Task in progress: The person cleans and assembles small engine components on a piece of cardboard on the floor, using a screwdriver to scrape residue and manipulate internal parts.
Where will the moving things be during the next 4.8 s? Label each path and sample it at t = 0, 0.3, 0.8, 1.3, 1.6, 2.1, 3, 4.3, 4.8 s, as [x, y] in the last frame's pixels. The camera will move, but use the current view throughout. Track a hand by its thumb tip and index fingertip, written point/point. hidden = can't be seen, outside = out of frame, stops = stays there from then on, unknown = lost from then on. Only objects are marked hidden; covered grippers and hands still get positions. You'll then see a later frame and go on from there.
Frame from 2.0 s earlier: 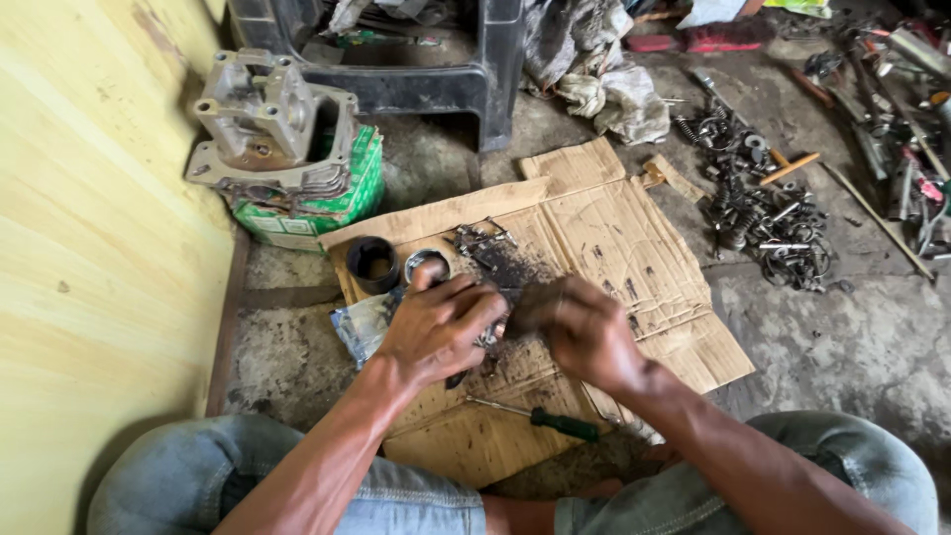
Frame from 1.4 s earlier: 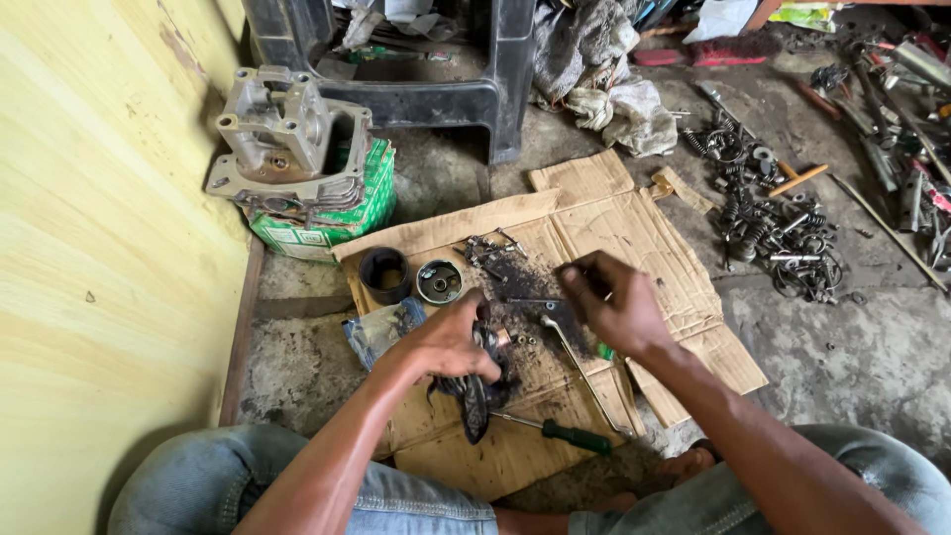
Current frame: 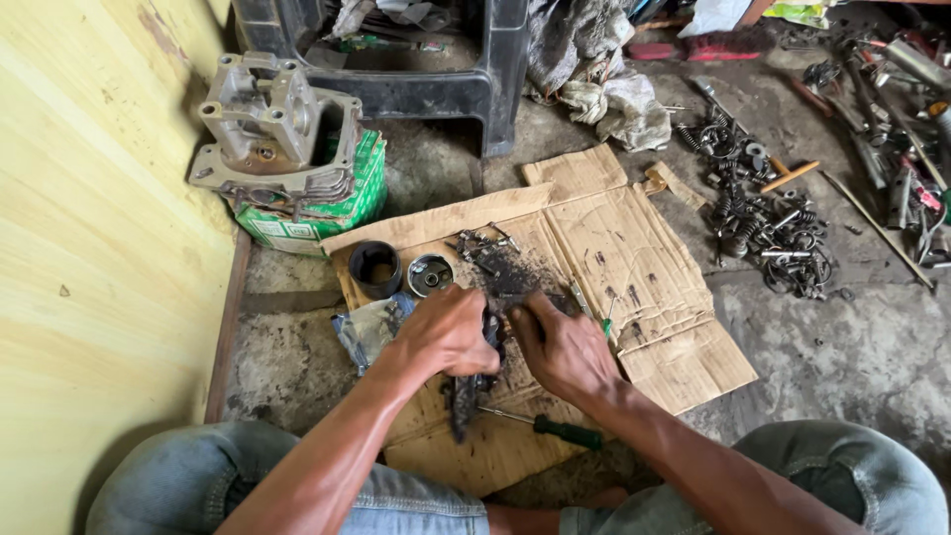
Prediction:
copper-tipped motor armature wrapped in a dark rag: [474, 372] [482, 373] [484, 372] [488, 368] [482, 362] [487, 364] [512, 365] [492, 357] [492, 362]
small dark piece of sandpaper: [514, 305] [520, 304] [527, 306] [527, 300] [518, 302] [525, 296] [556, 270] [530, 296] [532, 307]
left hand: [484, 360]/[464, 343] [497, 363]/[479, 342] [489, 358]/[473, 347] [493, 359]/[478, 346] [483, 353]/[470, 338] [487, 348]/[476, 331] [499, 368]/[500, 339] [479, 341]/[471, 324] [487, 351]/[479, 322]
right hand: [519, 296]/[521, 303] [521, 294]/[531, 307] [524, 293]/[525, 302] [525, 288]/[526, 299] [519, 290]/[523, 303] [523, 283]/[530, 293] [557, 260]/[563, 271] [528, 281]/[532, 290] [522, 283]/[525, 292]

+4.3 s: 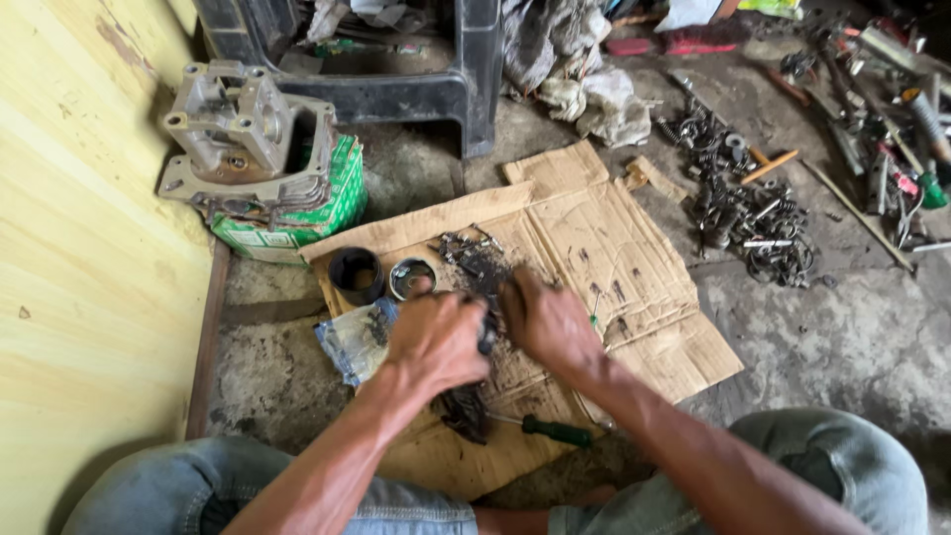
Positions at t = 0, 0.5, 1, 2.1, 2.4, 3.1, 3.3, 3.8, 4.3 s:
small dark piece of sandpaper: [510, 302] [511, 313] [535, 310] [517, 305] [525, 298] [519, 328] [517, 306] [534, 311] [510, 319]
left hand: [461, 349]/[453, 331] [469, 359]/[461, 329] [463, 348]/[456, 343] [464, 333]/[492, 293] [465, 350]/[486, 315] [464, 354]/[466, 332] [472, 343]/[483, 309] [465, 360]/[458, 320] [474, 372]/[458, 327]
right hand: [506, 287]/[512, 296] [499, 290]/[504, 298] [537, 280]/[538, 293] [511, 293]/[519, 310] [524, 275]/[528, 287] [518, 302]/[518, 310] [518, 297]/[521, 304] [538, 284]/[538, 290] [511, 304]/[515, 307]

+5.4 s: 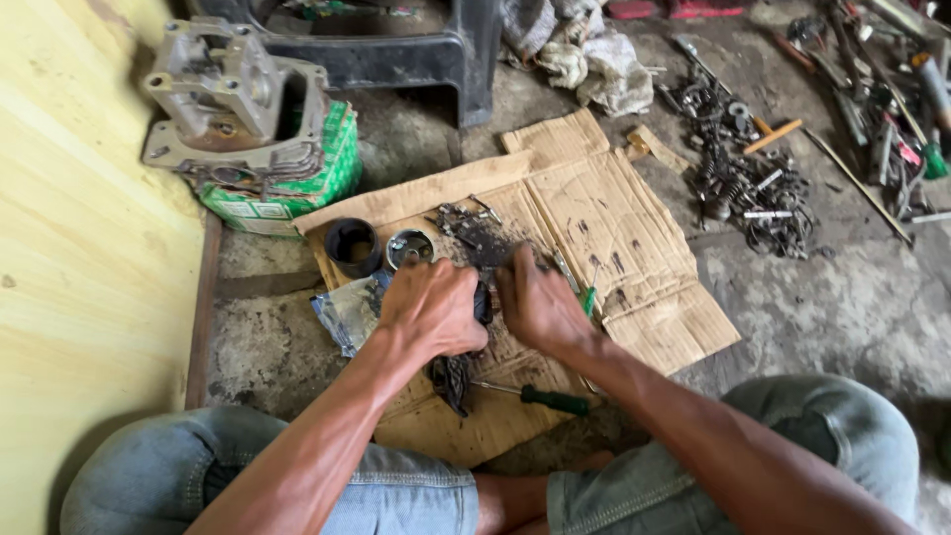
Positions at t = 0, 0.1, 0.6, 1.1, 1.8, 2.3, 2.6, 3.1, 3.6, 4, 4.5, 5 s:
copper-tipped motor armature wrapped in a dark rag: [470, 334] [472, 336] [484, 338] [472, 332] [474, 334] [476, 336] [469, 336] [492, 334] [492, 332] [479, 342] [475, 329] [470, 325]
small dark piece of sandpaper: [505, 285] [506, 287] [513, 268] [520, 288] [516, 290] [516, 288] [507, 299] [520, 270] [514, 269] [505, 296] stops
left hand: [457, 320]/[442, 314] [459, 320]/[444, 315] [460, 333]/[457, 325] [461, 330]/[452, 302] [473, 331]/[471, 273] [464, 328]/[482, 269] [466, 312]/[482, 248] [475, 332]/[480, 286] [482, 330]/[463, 318] [487, 331]/[457, 319] [503, 311]/[475, 280] [463, 314]/[453, 297]
right hand: [505, 277]/[507, 280] [506, 269]/[510, 275] [513, 251]/[515, 260] [517, 266]/[521, 277] [520, 257]/[519, 266] [514, 256]/[518, 262] [503, 276]/[511, 281] [516, 252]/[521, 264] [512, 262]/[518, 271] [508, 257]/[509, 272] [505, 261]/[516, 271] [511, 255]/[517, 265]

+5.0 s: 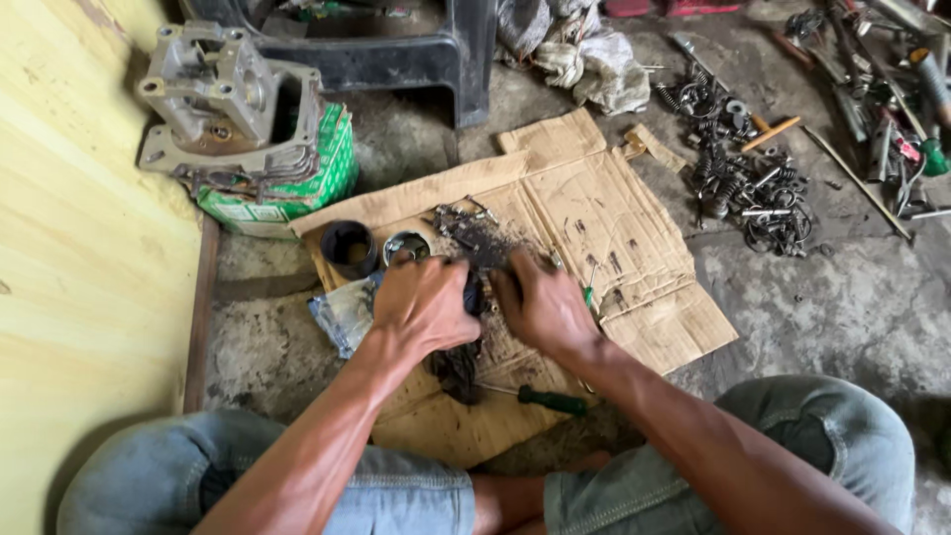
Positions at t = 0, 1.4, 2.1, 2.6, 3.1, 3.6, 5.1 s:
copper-tipped motor armature wrapped in a dark rag: [465, 327] [490, 337] [461, 336] [465, 348] [469, 352] [476, 353] [456, 345]
small dark piece of sandpaper: [501, 290] [520, 258] [509, 275] [495, 299] [497, 290] [504, 281] [485, 296]
left hand: [457, 316]/[448, 299] [474, 346]/[483, 305] [448, 327]/[436, 311] [463, 332]/[451, 316] [467, 325]/[458, 322] [463, 324]/[462, 319] [452, 324]/[437, 318]
right hand: [504, 256]/[511, 266] [517, 252]/[527, 259] [505, 256]/[502, 268] [490, 277]/[496, 280] [493, 278]/[513, 270] [495, 267]/[507, 259] [487, 282]/[496, 286]

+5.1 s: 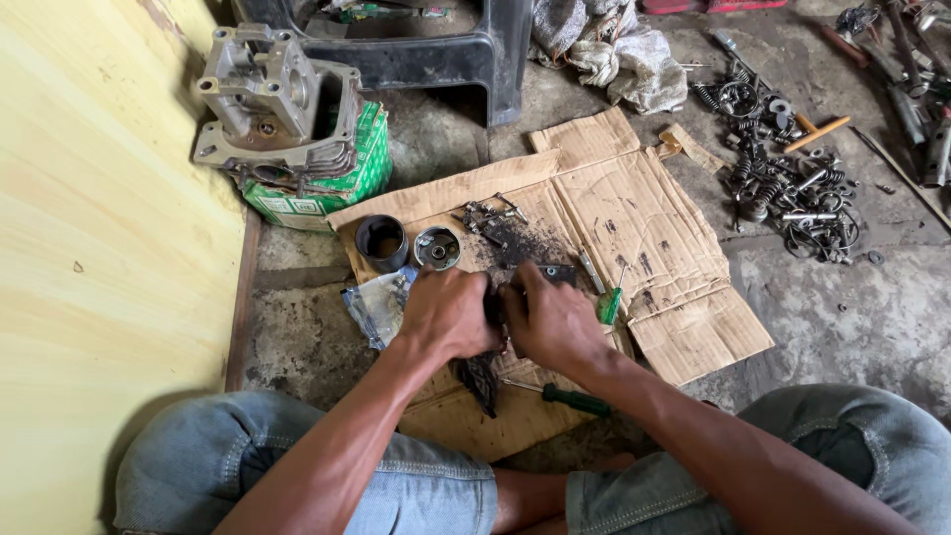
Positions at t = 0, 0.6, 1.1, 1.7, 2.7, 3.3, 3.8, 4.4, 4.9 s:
copper-tipped motor armature wrapped in a dark rag: [483, 345] [488, 348] [486, 341] [492, 340] [488, 339] [491, 339] [494, 338] [515, 339] [486, 316]
small dark piece of sandpaper: [513, 297] [516, 295] [516, 297] [526, 282] [523, 300] [529, 304] [542, 296] [579, 252] [542, 284]
left hand: [480, 324]/[465, 317] [479, 329]/[478, 319] [501, 313]/[475, 313] [484, 321]/[478, 307] [493, 328]/[479, 311] [479, 334]/[479, 311] [476, 323]/[492, 286] [524, 341]/[528, 285] [500, 322]/[493, 302]
right hand: [515, 284]/[524, 288] [518, 275]/[526, 281] [521, 279]/[529, 284] [526, 266]/[532, 271] [524, 269]/[530, 280] [527, 274]/[538, 281] [541, 265]/[546, 277] [570, 228]/[582, 237] [538, 249]/[537, 258]

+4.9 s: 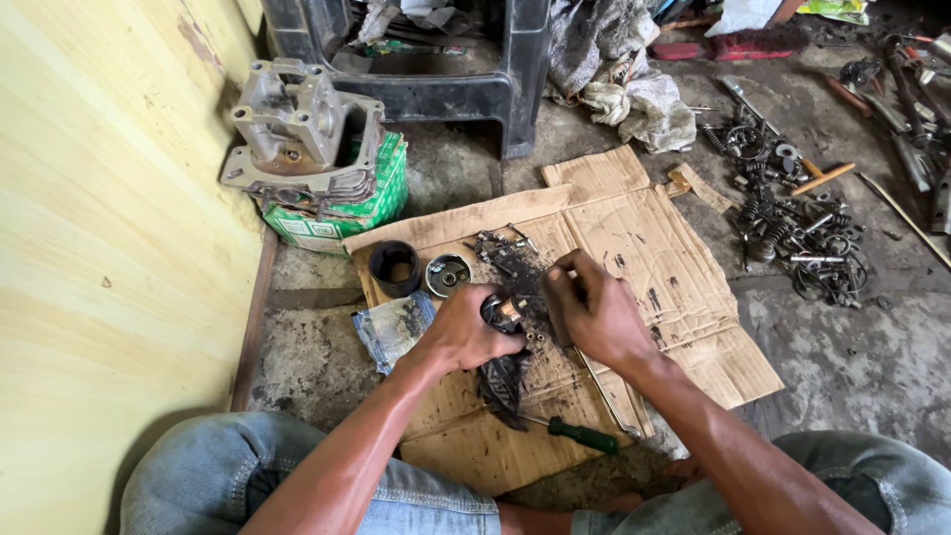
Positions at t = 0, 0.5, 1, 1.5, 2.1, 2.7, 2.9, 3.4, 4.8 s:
copper-tipped motor armature wrapped in a dark rag: [501, 339] [498, 367] [504, 367] [506, 365] [504, 361] [504, 370] [504, 368] [503, 355] [499, 353]
small dark piece of sandpaper: [559, 309] [540, 313] [544, 305] [550, 300] [552, 299] [550, 312] [554, 338] [570, 315] [568, 304]
left hand: [515, 345]/[508, 325] [516, 370]/[497, 299] [517, 369]/[482, 294] [520, 363]/[488, 297] [513, 363]/[497, 312] [489, 351]/[528, 288] [487, 352]/[524, 301] [485, 355]/[509, 295] [493, 347]/[516, 310]
right hand: [556, 275]/[554, 283] [527, 307]/[530, 294] [531, 300]/[536, 286] [531, 299]/[534, 284] [541, 303]/[540, 289] [547, 287]/[554, 296] [553, 294]/[567, 295] [572, 278]/[579, 286] [566, 298]/[551, 298]

